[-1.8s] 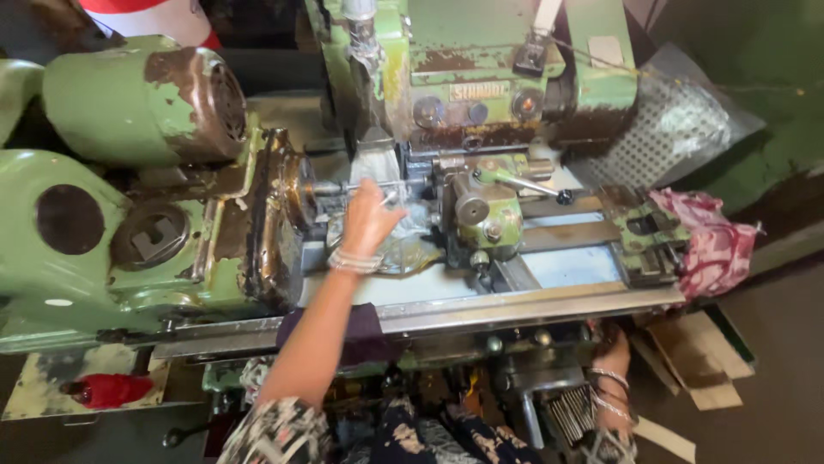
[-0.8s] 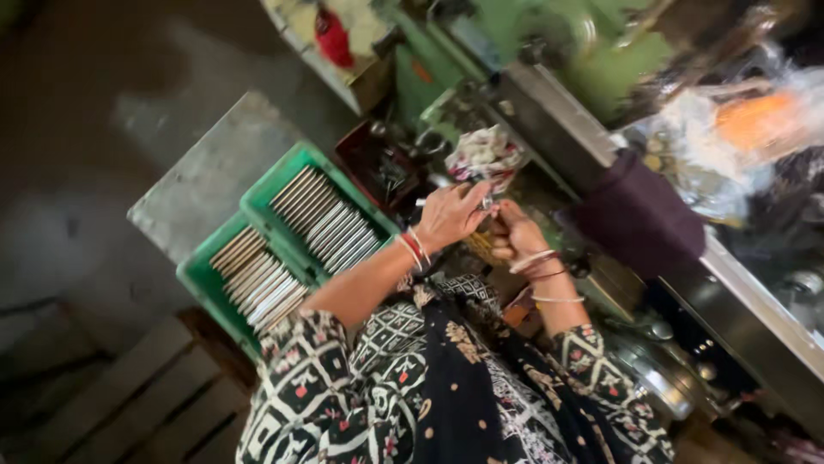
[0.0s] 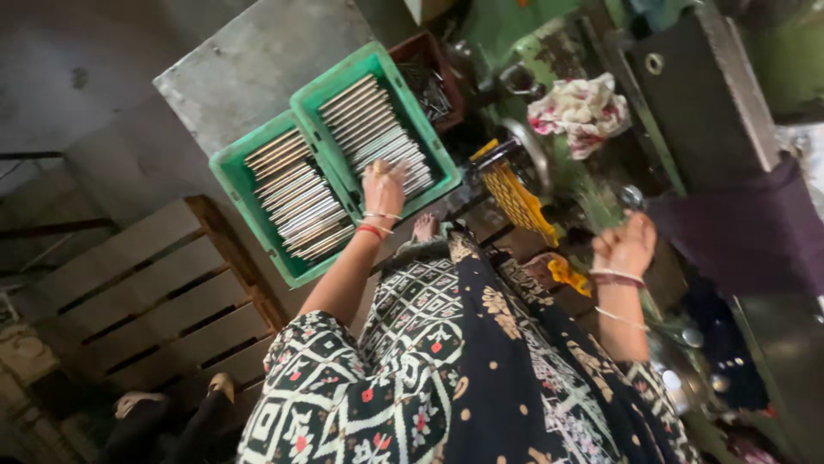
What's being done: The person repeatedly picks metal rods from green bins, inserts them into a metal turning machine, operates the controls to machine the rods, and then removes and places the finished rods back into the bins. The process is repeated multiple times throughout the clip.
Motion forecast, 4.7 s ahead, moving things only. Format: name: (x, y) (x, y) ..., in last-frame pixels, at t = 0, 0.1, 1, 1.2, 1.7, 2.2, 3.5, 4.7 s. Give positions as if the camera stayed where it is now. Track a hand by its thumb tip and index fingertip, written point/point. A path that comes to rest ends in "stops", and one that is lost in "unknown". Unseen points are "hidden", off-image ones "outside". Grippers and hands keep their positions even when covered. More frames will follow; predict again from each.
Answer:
steel rod: hidden hidden (471, 128) (577, 165) (607, 188) (612, 242) (668, 195) outside
small metal drive clamp: (631, 197) (635, 205) (592, 178) (593, 162) (621, 190) (595, 254) (671, 195) outside
small hex key: (632, 213) (636, 220) hidden hidden hidden hidden outside outside
left hand: (403, 170)/(410, 160) (396, 172)/(407, 159) (489, 129)/(481, 138) (592, 176)/(614, 147) (623, 196)/(630, 174) (644, 268)/(625, 258) (713, 200)/(680, 191) outside
right hand: (642, 210)/(635, 211) (647, 220)/(637, 221) (591, 188)/(587, 190) (597, 168)/(584, 172) (622, 187)/(609, 199) (592, 238)/(585, 278) outside outside

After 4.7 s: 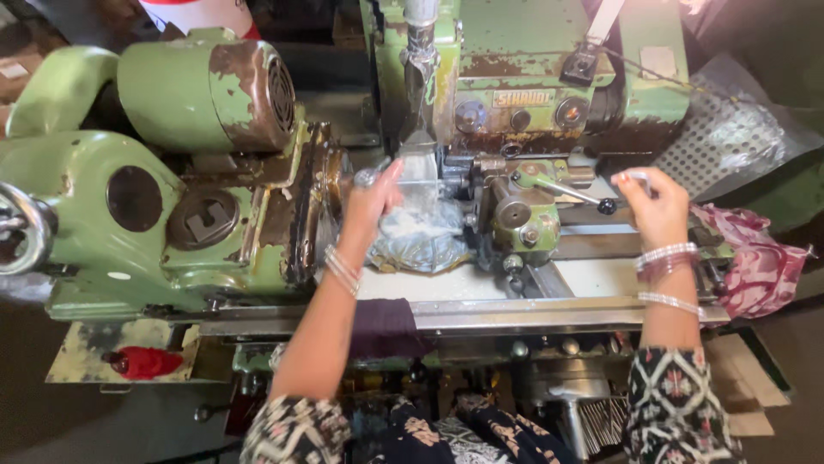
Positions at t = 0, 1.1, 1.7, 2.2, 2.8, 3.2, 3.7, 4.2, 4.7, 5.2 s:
steel rod: hidden (425, 183) (425, 183) (425, 183) (425, 183) (419, 184) (415, 203) (416, 194) (417, 194) (434, 194)
steel rod: (373, 182) (423, 192) (423, 190) (422, 189) (423, 188) (421, 186) (410, 196) (411, 185) (414, 185) (404, 187)
small metal drive clamp: (366, 178) (391, 180) (392, 178) (390, 179) (390, 176) (387, 175) (383, 188) stops
small hex key: (631, 177) (590, 206) (591, 209) (592, 210) (591, 210) (590, 207) hidden hidden hidden hidden
left hand: (397, 167)/(393, 185) (395, 165)/(398, 174) (396, 165)/(400, 172) (395, 164)/(397, 171) (399, 160)/(406, 166) (394, 157)/(400, 162) (388, 169)/(392, 177) (382, 161)/(396, 167) (388, 162)/(398, 164) (455, 206)/(433, 195)
right hand: (622, 183)/(621, 182) (593, 201)/(593, 196) (594, 204)/(593, 198) (592, 201)/(594, 198) (590, 199)/(592, 199) (588, 203)/(583, 204) (595, 191)/(594, 192) (589, 202)/(591, 206) (677, 235)/(673, 208) (603, 341)/(609, 325)

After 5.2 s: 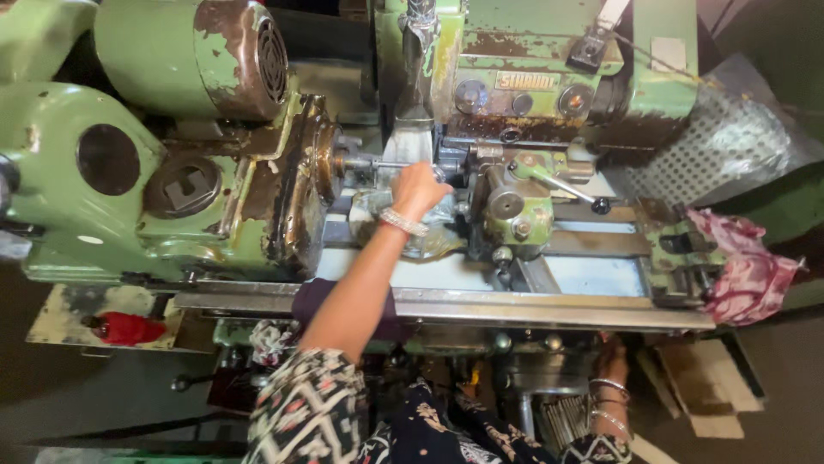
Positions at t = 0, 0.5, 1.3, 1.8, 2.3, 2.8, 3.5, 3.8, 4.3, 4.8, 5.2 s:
steel rod: (431, 175) (206, 357) (217, 442) (230, 442) outside hidden hidden hidden hidden hidden hidden
steel rod: hidden hidden hidden hidden hidden outside (149, 460) (228, 384) (226, 395) (238, 421) (230, 401)
small metal drive clamp: hidden (204, 356) (249, 419) (251, 413) (305, 337) (353, 329) (279, 360) (235, 373) (241, 380) (275, 404) (232, 397)
small hex key: hidden hidden hidden hidden (316, 343) (361, 336) hidden hidden hidden hidden (389, 374)
left hand: (451, 189)/(430, 176) (220, 344)/(203, 350) (242, 424)/(223, 410) (252, 415)/(230, 407) outside outside (161, 449)/(175, 442) (237, 388)/(230, 361) (246, 387)/(227, 372) (289, 392)/(268, 406) (253, 377)/(248, 396)
right hand: (591, 337)/(598, 321) (414, 378)/(414, 379) (266, 399)/(268, 412) (272, 390)/(270, 398) (316, 336)/(319, 336) (363, 333)/(365, 339) (290, 370)/(289, 374) (255, 368)/(254, 381) (259, 362)/(257, 368) (282, 383)/(300, 422) (386, 374)/(389, 376)

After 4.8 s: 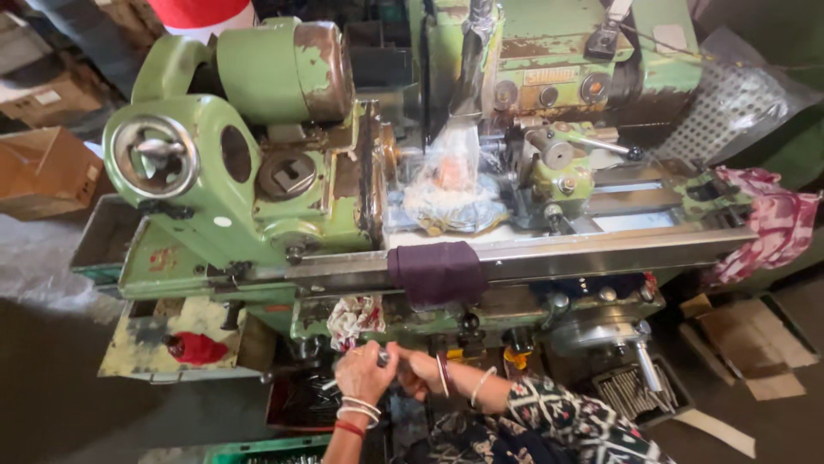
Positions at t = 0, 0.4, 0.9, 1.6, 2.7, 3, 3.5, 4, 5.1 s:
steel rod: hidden hidden hidden hidden (476, 143) (476, 143) (476, 143) (476, 143) (463, 161)
steel rod: (354, 372) (333, 369) (351, 340) (424, 263) (474, 155) (472, 152) (470, 151) (470, 151) (459, 152)
small metal drive clamp: (382, 357) (335, 365) (352, 337) (428, 259) (449, 141) (446, 142) (443, 142) (442, 141) (434, 149)
small hex key: hidden (475, 324) (592, 253) (680, 211) hidden hidden hidden hidden hidden
left hand: (394, 344)/(378, 358) (352, 345)/(346, 364) (370, 320)/(358, 340) (450, 237)/(431, 254) (454, 125)/(458, 133) (451, 127)/(451, 135) (449, 126)/(448, 133) (446, 127)/(447, 133) (432, 129)/(438, 135)
right hand: (384, 340)/(405, 373) (473, 324)/(475, 326) (588, 256)/(585, 260) (679, 210)/(679, 209) (625, 146)/(625, 143) stops

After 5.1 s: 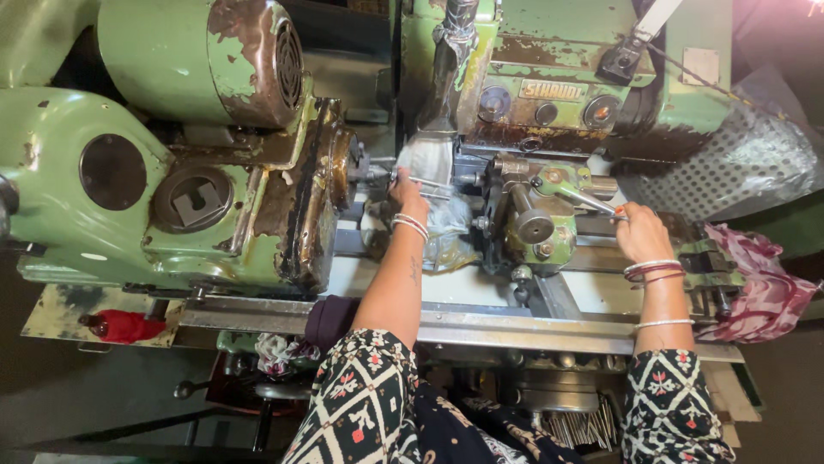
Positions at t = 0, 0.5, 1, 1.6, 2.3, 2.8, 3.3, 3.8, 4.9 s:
steel rod: (426, 193) (428, 191) (429, 189) (436, 202) (218, 375) (236, 432) outside outside outside
small metal drive clamp: hidden hidden hidden (388, 177) (221, 368) (265, 404) (273, 458) (309, 377) (358, 365)
small hex key: hidden hidden hidden hidden hidden hidden (293, 445) (324, 380) (374, 367)
left hand: (393, 152)/(402, 157) (395, 150)/(408, 155) (393, 147)/(405, 153) (465, 213)/(446, 200) (232, 362)/(213, 363) (265, 414)/(242, 406) outside/(245, 453) outside outside
right hand: (621, 216)/(618, 212) (613, 226)/(612, 225) (613, 228)/(609, 212) (640, 350)/(644, 340) (401, 405)/(402, 405) (280, 394)/(281, 406) (292, 440)/(288, 446) (327, 377)/(327, 380) (379, 362)/(378, 370)

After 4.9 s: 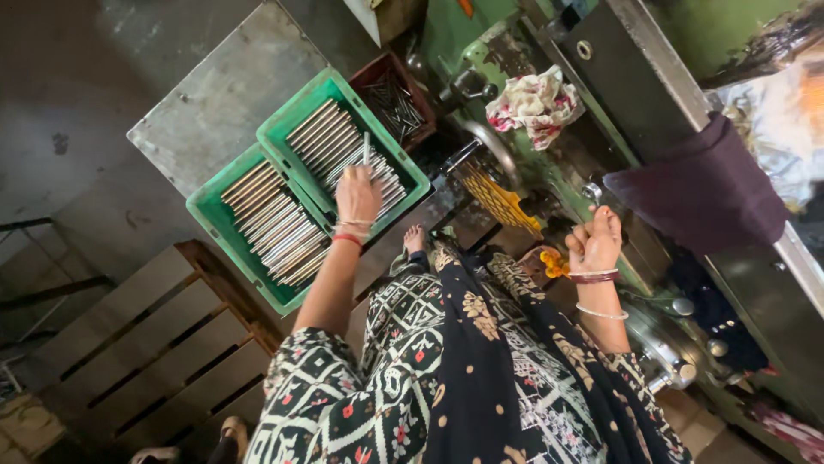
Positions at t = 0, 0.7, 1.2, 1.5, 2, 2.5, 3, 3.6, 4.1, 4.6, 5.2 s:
steel rod: (366, 155) (345, 154) hidden hidden hidden hidden hidden hidden hidden hidden hidden
small metal drive clamp: (592, 192) (599, 205) (600, 204) (599, 194) (593, 179) (590, 195) (603, 205) (596, 207) (590, 215) (579, 206) (558, 177)
small hex key: (596, 206) (602, 219) (602, 220) (601, 209) (599, 195) (597, 209) (607, 224) (599, 225) (594, 231) (586, 221) (563, 191)
left hand: (382, 177)/(372, 167) (362, 169)/(363, 167) (397, 206)/(359, 162) (395, 202)/(367, 174) (391, 202)/(370, 172) (392, 196)/(377, 176) (348, 135)/(332, 109) (366, 136)/(329, 102) (344, 125)/(352, 105) (335, 135)/(351, 117) (305, 225)/(294, 215)
right hand: (605, 207)/(595, 212) (611, 219)/(601, 224) (612, 220)/(603, 224) (612, 208)/(603, 213) (607, 194)/(605, 199) (603, 208)/(601, 212) (619, 225)/(615, 228) (611, 224)/(605, 228) (606, 228)/(600, 233) (595, 220)/(591, 224) (575, 190)/(566, 196)

